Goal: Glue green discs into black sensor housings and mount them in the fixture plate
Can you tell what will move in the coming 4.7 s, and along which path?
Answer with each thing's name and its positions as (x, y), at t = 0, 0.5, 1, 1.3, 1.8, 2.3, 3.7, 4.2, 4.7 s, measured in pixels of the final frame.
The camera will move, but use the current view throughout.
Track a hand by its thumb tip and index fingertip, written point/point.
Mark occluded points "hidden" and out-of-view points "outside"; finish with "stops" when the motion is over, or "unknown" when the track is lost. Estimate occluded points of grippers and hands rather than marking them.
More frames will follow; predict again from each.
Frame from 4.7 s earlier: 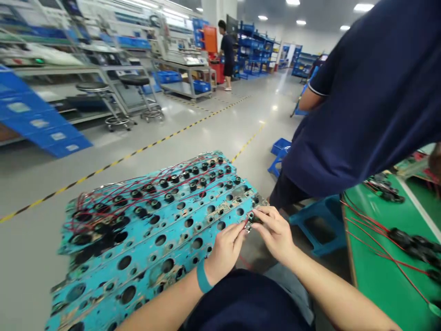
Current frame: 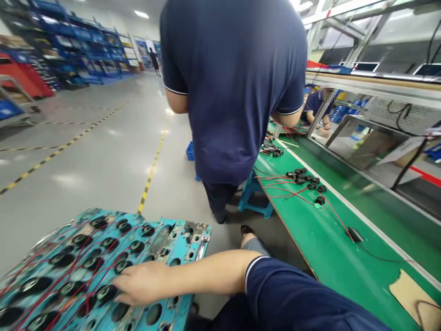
black sensor housing with red wire: hidden hidden (277, 180) (245, 245) outside (74, 325) hidden hidden hidden
right hand: (108, 305)/(118, 291) (283, 178)/(282, 173) (280, 185)/(276, 183) (248, 254)/(239, 252) outside outside (249, 211)/(248, 209) (293, 183)/(294, 180) (281, 209)/(279, 203)

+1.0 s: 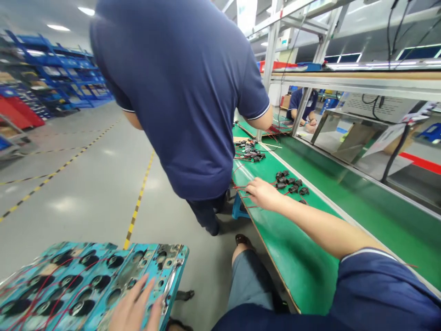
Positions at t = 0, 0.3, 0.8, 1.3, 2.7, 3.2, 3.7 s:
black sensor housing with red wire: (249, 190) (185, 282) outside outside hidden hidden hidden
left hand: (160, 294)/(157, 278) (153, 319)/(154, 307) outside outside unknown
right hand: (251, 196)/(248, 194) (185, 294)/(173, 293) outside outside (221, 227)/(220, 225) (274, 189)/(275, 185) (250, 223)/(247, 218)

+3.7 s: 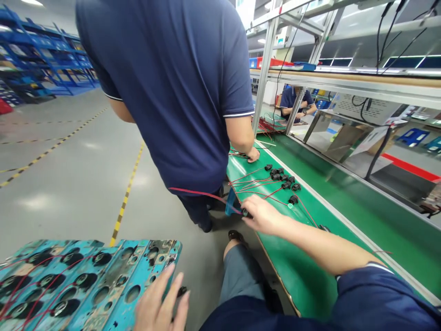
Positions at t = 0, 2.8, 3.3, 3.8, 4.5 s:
black sensor housing with red wire: (246, 213) hidden outside stops
left hand: (181, 295)/(180, 278) outside outside/(140, 318) outside unknown

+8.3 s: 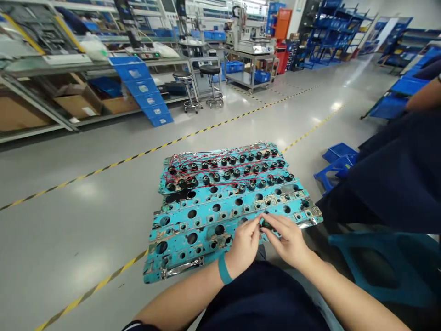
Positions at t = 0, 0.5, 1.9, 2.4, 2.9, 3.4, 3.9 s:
black sensor housing with red wire: (266, 222) (230, 190) hidden hidden hidden (230, 191) (230, 191)
black sensor housing with red wire: hidden hidden hidden hidden outside (277, 214) (220, 194)
left hand: (259, 227)/(266, 215) (196, 196)/(201, 194) unknown
right hand: (267, 229)/(261, 215) (227, 194)/(227, 184) outside outside outside (271, 215)/(273, 208) (218, 197)/(218, 191)

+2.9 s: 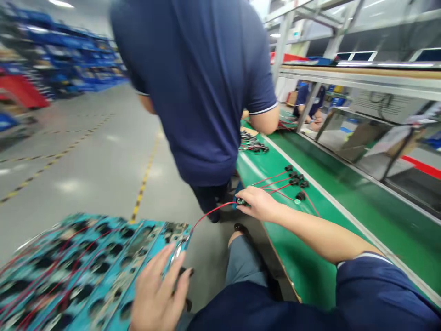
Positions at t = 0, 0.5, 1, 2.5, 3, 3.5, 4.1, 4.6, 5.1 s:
black sensor housing with red wire: (240, 200) outside outside hidden hidden hidden outside stops
black sensor housing with red wire: hidden hidden hidden hidden hidden (249, 187) outside outside outside
left hand: (182, 271)/(183, 256) outside unknown
right hand: (238, 208)/(236, 200) outside outside (201, 218)/(204, 214) (279, 169)/(281, 165) (248, 192)/(247, 187) outside outside outside

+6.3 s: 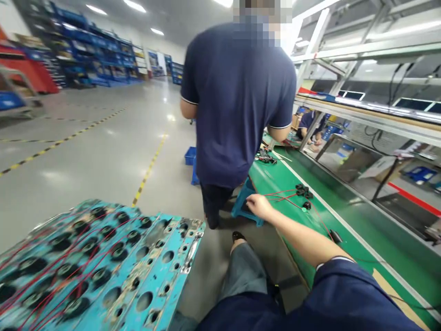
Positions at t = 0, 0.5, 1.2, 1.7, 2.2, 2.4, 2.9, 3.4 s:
black sensor housing with red wire: hidden hidden (253, 233) (131, 321) hidden hidden hidden outside
right hand: (245, 205)/(246, 201) (294, 186)/(295, 184) (254, 240)/(248, 231) outside/(119, 330) unknown

